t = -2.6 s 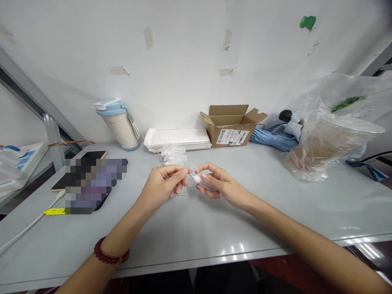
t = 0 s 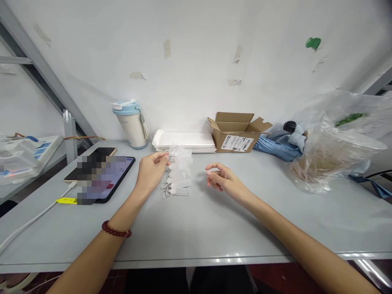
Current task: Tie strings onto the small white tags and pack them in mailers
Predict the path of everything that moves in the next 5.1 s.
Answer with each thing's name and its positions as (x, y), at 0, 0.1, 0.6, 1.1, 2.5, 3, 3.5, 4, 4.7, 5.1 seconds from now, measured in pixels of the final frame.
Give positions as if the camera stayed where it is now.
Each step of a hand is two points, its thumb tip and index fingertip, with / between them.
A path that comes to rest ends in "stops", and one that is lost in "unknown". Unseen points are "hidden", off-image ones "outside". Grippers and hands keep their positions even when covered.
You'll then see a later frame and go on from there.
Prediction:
white padded mailer: (184, 139) (184, 139) (184, 139) (183, 139) (232, 163) (236, 167) (235, 169) (235, 168) (236, 170) (233, 173)
small white tag with string: hidden hidden hidden hidden hidden hidden (179, 152) (181, 154) (186, 153) (192, 166)
left hand: (169, 157)/(171, 155) (169, 157)/(170, 155) (170, 157)/(172, 156) (168, 158)/(172, 157) (205, 161)/(203, 164) (205, 161)/(197, 172) (165, 152)/(165, 154) (171, 157)/(172, 158) (178, 155)/(179, 156) (186, 161)/(189, 162)
right hand: (207, 171)/(207, 171) (207, 171)/(207, 172) (207, 171)/(207, 172) (206, 149)/(204, 150) (224, 178)/(221, 152) (220, 179)/(222, 151) (221, 172)/(220, 155) (222, 172)/(219, 157) (221, 174)/(219, 158) (219, 177)/(216, 160)

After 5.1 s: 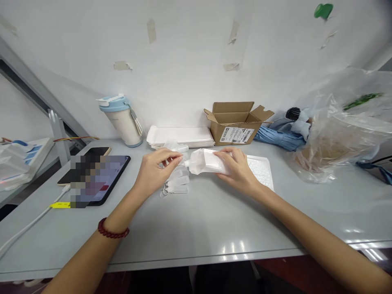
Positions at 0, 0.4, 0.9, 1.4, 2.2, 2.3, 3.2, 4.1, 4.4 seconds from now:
small white tag with string: hidden hidden (176, 150) (177, 149) (194, 164) (197, 166) hidden hidden hidden
left hand: (181, 158)/(184, 159) (191, 165)/(195, 161) (162, 151)/(164, 151) (165, 151)/(166, 154) (187, 163)/(187, 166) (190, 165)/(190, 167) (158, 147)/(159, 149) (157, 148)/(159, 150) (153, 142)/(155, 143)

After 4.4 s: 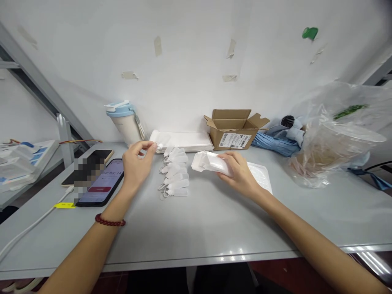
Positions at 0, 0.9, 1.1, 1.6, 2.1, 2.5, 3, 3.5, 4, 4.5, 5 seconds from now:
white padded mailer: (232, 168) (232, 169) (230, 169) (229, 171) (231, 169) (230, 173) (230, 173) (235, 168) (234, 169) (231, 167) (225, 175)
small white tag with string: (168, 145) (185, 159) (187, 165) (191, 166) (193, 163) (194, 165) hidden hidden hidden hidden hidden
small white tag with string: hidden hidden hidden hidden hidden hidden hidden (173, 154) (168, 141) (177, 144) (181, 153)
left hand: (155, 145)/(156, 146) (173, 156)/(176, 159) (176, 158)/(178, 161) (180, 161)/(182, 164) (183, 163)/(184, 166) (184, 165)/(188, 168) (180, 161)/(186, 161) (163, 159)/(164, 159) (155, 149)/(157, 151) (161, 150)/(164, 152) (170, 155)/(174, 154)
right hand: (218, 171)/(217, 158) (218, 172)/(216, 158) (218, 172)/(216, 158) (216, 174)/(214, 159) (217, 174)/(215, 159) (215, 176)/(212, 163) (216, 178)/(211, 166) (220, 169)/(218, 159) (217, 171)/(215, 161) (220, 172)/(217, 159) (227, 185)/(233, 166)

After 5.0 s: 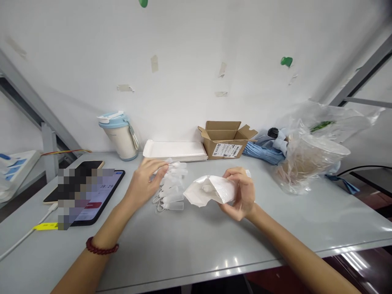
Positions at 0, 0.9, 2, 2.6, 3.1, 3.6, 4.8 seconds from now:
white padded mailer: (219, 189) (203, 198) (202, 187) (231, 191) (244, 189) (248, 190) (245, 181)
left hand: (166, 168)/(170, 167) (206, 199)/(207, 213) (191, 182)/(185, 200) (198, 185)/(196, 202) (201, 196)/(210, 192) (209, 184)/(205, 191) (205, 176)/(205, 176)
right hand: (221, 197)/(227, 181) (209, 184)/(212, 161) (214, 178)/(210, 165) (213, 187)/(200, 185) (216, 188)/(212, 195) (214, 206)/(211, 170) (222, 182)/(217, 168)

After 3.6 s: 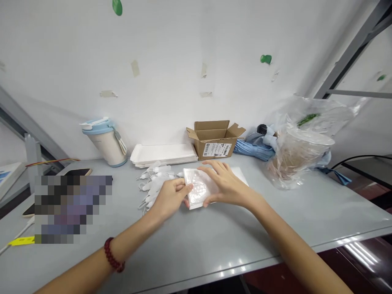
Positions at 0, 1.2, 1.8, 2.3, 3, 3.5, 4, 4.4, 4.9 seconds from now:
white padded mailer: (216, 185) (228, 177) (222, 171) (223, 173) (223, 173) (223, 173) (223, 173) (223, 173) hidden
white padded mailer: (164, 153) (164, 153) (164, 153) (166, 152) (157, 156) (183, 166) (191, 168) (216, 176) (221, 172)
left hand: (196, 184)/(192, 192) (195, 176)/(195, 176) (168, 158)/(169, 157) (166, 158)/(169, 161) (158, 162)/(159, 162) (187, 195)/(197, 191) (162, 159)/(167, 155) (190, 171)/(189, 167) (158, 168)/(166, 167)
right hand: (202, 207)/(198, 170) (214, 182)/(208, 168) (207, 180)/(203, 166) (194, 192)/(191, 176) (187, 200)/(184, 173) (201, 180)/(191, 169) (195, 184)/(190, 164) (199, 187)/(198, 160) (210, 174)/(206, 158)

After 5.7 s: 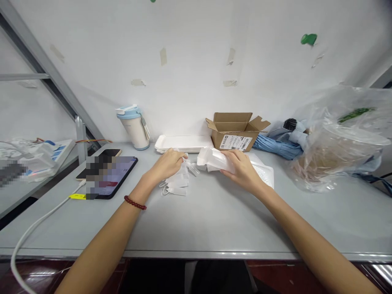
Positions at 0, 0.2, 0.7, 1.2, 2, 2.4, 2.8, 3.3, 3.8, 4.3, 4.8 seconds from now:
small white tag with string: hidden hidden (190, 158) (202, 155) hidden hidden hidden hidden hidden hidden hidden
small white tag with string: hidden hidden hidden hidden hidden hidden hidden (172, 148) (194, 159) (202, 162) (198, 161)
left hand: (179, 159)/(188, 159) (185, 157)/(185, 167) (188, 152)/(188, 152) (195, 151)/(192, 151) (196, 168)/(199, 173) (194, 175)/(197, 179) (200, 175)/(206, 177) (176, 140)/(170, 145) (194, 161)/(199, 156) (202, 166)/(200, 171) (195, 163)/(195, 161)
right hand: (222, 168)/(219, 154) (222, 169)/(218, 155) (222, 171)/(218, 156) (220, 170)/(218, 155) (226, 165)/(224, 152) (223, 167)/(222, 155) (224, 165)/(222, 154) (221, 169)/(218, 157) (218, 172)/(215, 159) stops

